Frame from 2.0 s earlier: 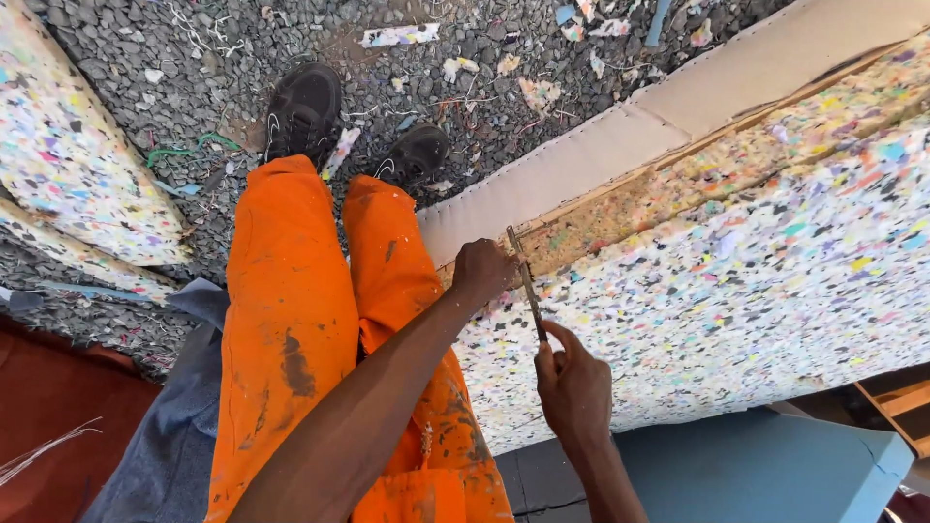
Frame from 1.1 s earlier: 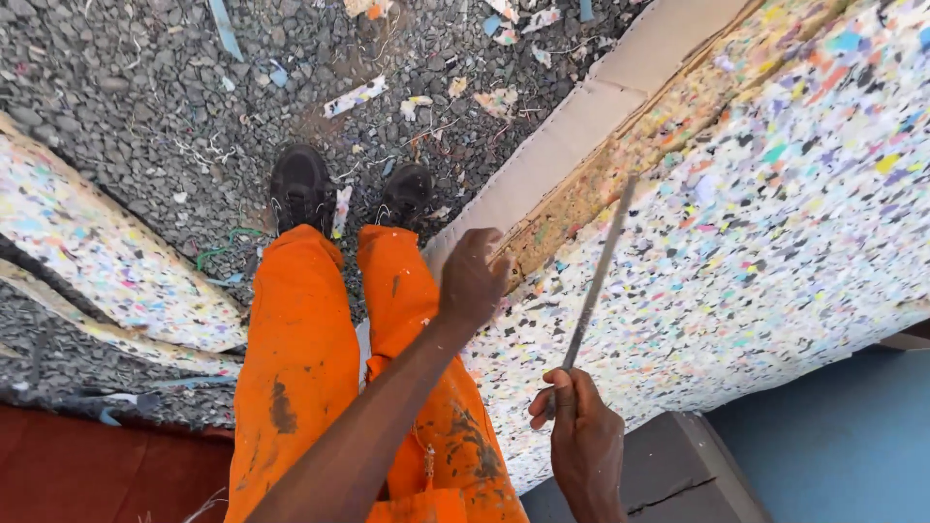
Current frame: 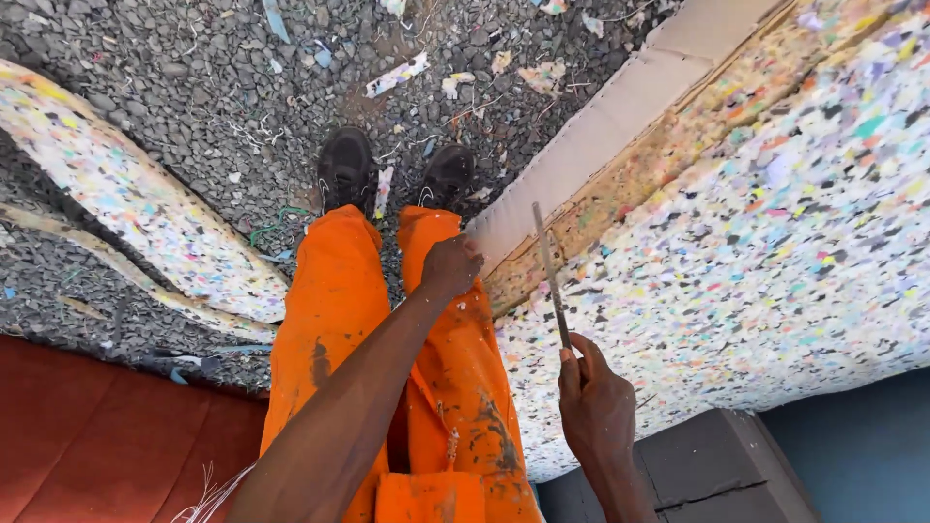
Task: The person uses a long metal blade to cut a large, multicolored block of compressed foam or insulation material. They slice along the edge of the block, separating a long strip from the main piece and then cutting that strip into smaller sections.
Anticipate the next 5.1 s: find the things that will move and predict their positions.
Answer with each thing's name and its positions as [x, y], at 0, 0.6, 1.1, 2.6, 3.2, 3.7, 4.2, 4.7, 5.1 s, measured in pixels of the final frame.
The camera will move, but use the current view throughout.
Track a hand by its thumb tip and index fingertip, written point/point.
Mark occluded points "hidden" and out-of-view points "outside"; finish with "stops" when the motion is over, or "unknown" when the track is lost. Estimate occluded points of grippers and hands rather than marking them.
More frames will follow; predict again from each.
long metal hacksaw blade: [551, 279] [500, 264] [496, 257] [501, 328] [504, 331] [500, 325] [489, 310] [477, 291] [486, 312]
left hand: [484, 253]/[474, 253] [497, 272]/[502, 269] [502, 280]/[508, 274] [500, 277]/[504, 271] [528, 269]/[501, 292] [504, 286]/[496, 285] [498, 285]/[490, 287] [488, 287]/[483, 290] [475, 298]/[464, 308]
right hand: [564, 357]/[567, 339] [524, 302]/[521, 293] [512, 294]/[516, 288] [520, 382]/[521, 360] [516, 371]/[517, 350] [509, 362]/[512, 343] [501, 342]/[495, 327] [493, 333]/[490, 318] [499, 348]/[500, 333]

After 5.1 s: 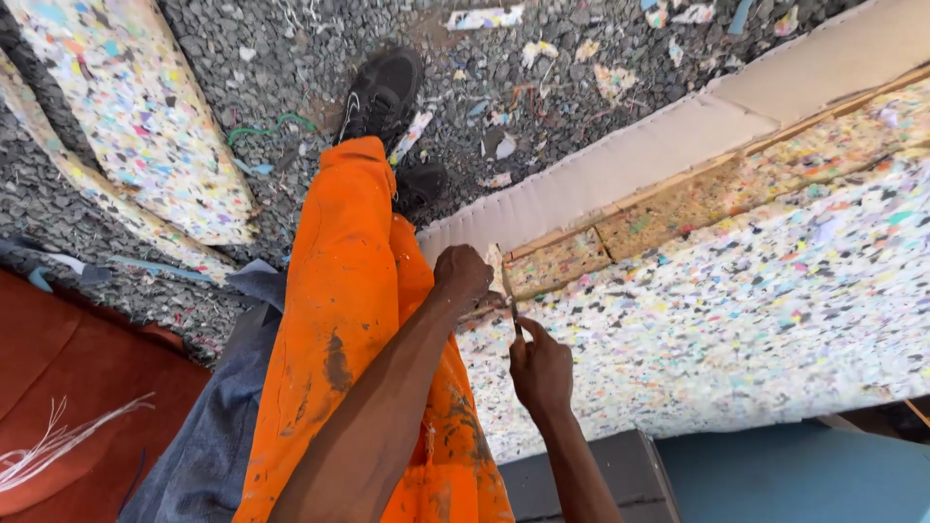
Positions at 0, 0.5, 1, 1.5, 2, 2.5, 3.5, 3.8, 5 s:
long metal hacksaw blade: [511, 298] [501, 283] [494, 275] [494, 277] [485, 279] [481, 295] [470, 342] [472, 306] [457, 323]
long multicolored foam strip: [496, 270] [489, 276] [480, 274] [481, 275] [464, 279] [460, 280] [449, 280] [458, 273] [430, 279]
left hand: [483, 282]/[468, 289] [477, 282]/[471, 288] [469, 278]/[459, 283] [458, 283]/[447, 288] [449, 277]/[437, 278] [446, 271]/[433, 271] [440, 256]/[420, 253] [439, 252]/[429, 263] [403, 257]/[392, 270]
right hand: [519, 337]/[517, 323] [514, 328]/[512, 311] [503, 312]/[497, 310] [501, 313]/[497, 304] [488, 324]/[488, 313] [485, 339]/[485, 323] [473, 373]/[473, 351] [480, 332]/[478, 320] [469, 365]/[464, 348]

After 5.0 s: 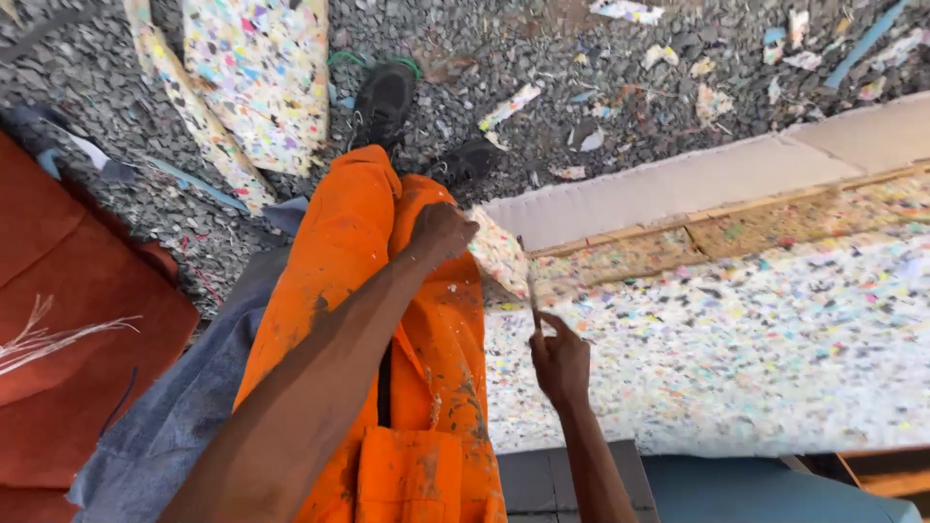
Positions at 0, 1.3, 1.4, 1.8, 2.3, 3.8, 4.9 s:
long metal hacksaw blade: [533, 295] [522, 267] [521, 265] [511, 267] [505, 265] [490, 272] [466, 325]
long multicolored foam strip: [498, 253] [472, 250] [471, 247] [467, 243] [462, 246] [435, 246] [399, 235]
left hand: [478, 225]/[461, 236] [435, 225]/[427, 236] [435, 217]/[427, 227] [428, 212]/[421, 223] [427, 216]/[415, 230] [387, 208]/[377, 223] [337, 191]/[327, 205]
right hand: [540, 337]/[535, 321] [530, 312]/[527, 300] [528, 314]/[523, 300] [521, 314]/[516, 300] [510, 304]/[510, 293] [486, 320]/[488, 307] [454, 387]/[457, 364]

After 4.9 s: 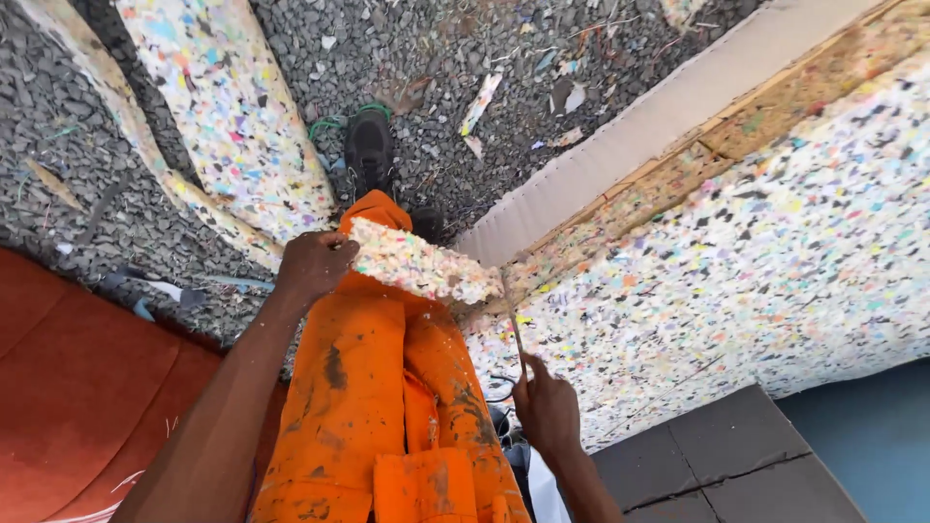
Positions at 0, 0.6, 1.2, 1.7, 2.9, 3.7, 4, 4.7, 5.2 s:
long metal hacksaw blade: [514, 323] [504, 326] [488, 289] [483, 288] [476, 339] [462, 290] [461, 325] [455, 291] [498, 326]
long multicolored foam strip: [421, 263] [408, 273] [381, 279] [376, 274] [346, 275] [330, 276] [322, 274] [309, 284] [98, 95]
left hand: [354, 246]/[351, 262] [335, 242]/[337, 253] [314, 258]/[311, 272] [302, 253]/[305, 263] [256, 252]/[263, 264] [237, 258]/[243, 269] [222, 252]/[232, 262] [204, 255]/[212, 263] [106, 170]/[71, 151]
right hand: [524, 384]/[520, 361] [516, 379]/[513, 361] [503, 334]/[502, 318] [490, 326]/[489, 313] [485, 397]/[483, 379] [465, 331]/[464, 318] [468, 389]/[469, 370] [451, 339]/[457, 327] [486, 403]/[510, 370]

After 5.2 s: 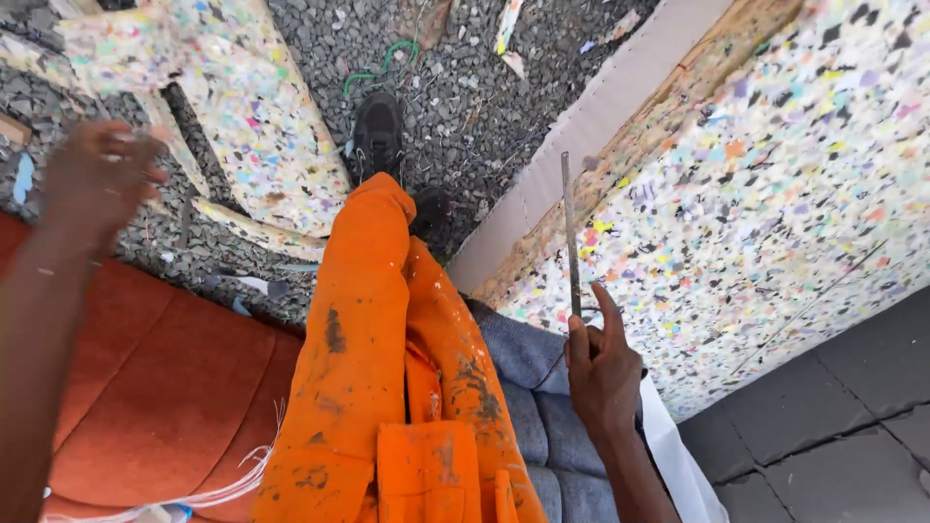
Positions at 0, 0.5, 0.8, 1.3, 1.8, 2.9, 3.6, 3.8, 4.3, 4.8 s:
long metal hacksaw blade: [571, 235] [675, 308] [743, 298] [664, 275] [672, 293] [502, 295] [486, 354] [484, 309] [469, 334] [470, 333]
long multicolored foam strip: [128, 46] [209, 126] [209, 126] [209, 126] [209, 126] [209, 126] hidden hidden hidden hidden
blue-gray upholstery fabric cover: [541, 407] [555, 410] [543, 422] [525, 447] [513, 419] [521, 420] [521, 420] [521, 420] [521, 420] [451, 434]
left hand: [160, 142]/[131, 132] [483, 326]/[478, 326] [505, 385]/[504, 389] [486, 446]/[482, 451] [464, 365]/[452, 330] [486, 328]/[482, 321] [482, 324]/[480, 317] [477, 325]/[475, 322] [470, 331]/[468, 321] [437, 472]/[430, 460]
right hand: [572, 323]/[595, 286] [648, 403]/[658, 382] [635, 380]/[623, 376] [589, 362]/[581, 363] [598, 380]/[587, 379] [473, 384]/[477, 370] [455, 444]/[465, 437] [473, 364]/[471, 395] [478, 393]/[478, 417] [481, 385]/[488, 362]

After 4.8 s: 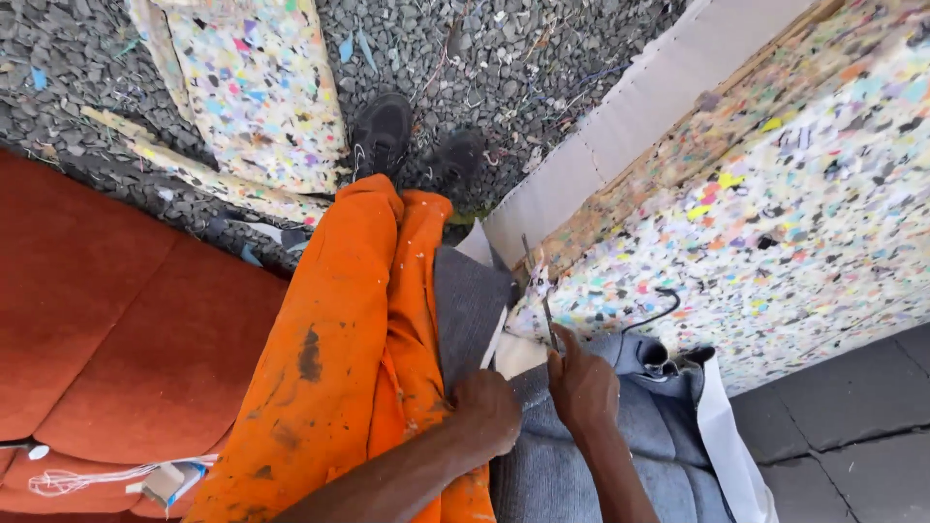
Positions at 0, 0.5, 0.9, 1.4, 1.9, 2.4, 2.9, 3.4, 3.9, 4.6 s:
long metal hacksaw blade: [539, 291] [541, 291] [552, 333] [543, 351] [528, 361] [519, 341] [624, 259] [682, 211] [665, 155] [681, 252]
small multicolored foam offcut: [536, 283] [536, 283] [533, 293] [525, 299] [509, 273] [470, 234] [422, 123] stops
blue-gray upholstery fabric cover: [545, 414] [542, 412] [494, 427] stops
left hand: [500, 445]/[489, 430] [523, 316]/[514, 282] [517, 295]/[526, 290] [524, 299]/[525, 293] [507, 289]/[504, 284] [461, 247]/[468, 247] [542, 235]/[494, 221] [577, 229]/[569, 210] [662, 200]/[664, 195] [657, 191]/[659, 187]
right hand: [553, 351]/[558, 325] [557, 348]/[556, 324] [565, 378]/[563, 358] [559, 409]/[553, 385] [536, 424]/[534, 400] [527, 395]/[526, 374] [619, 349]/[633, 316] [675, 302]/[691, 268] [684, 219]/[678, 198] [717, 313]/[699, 293]

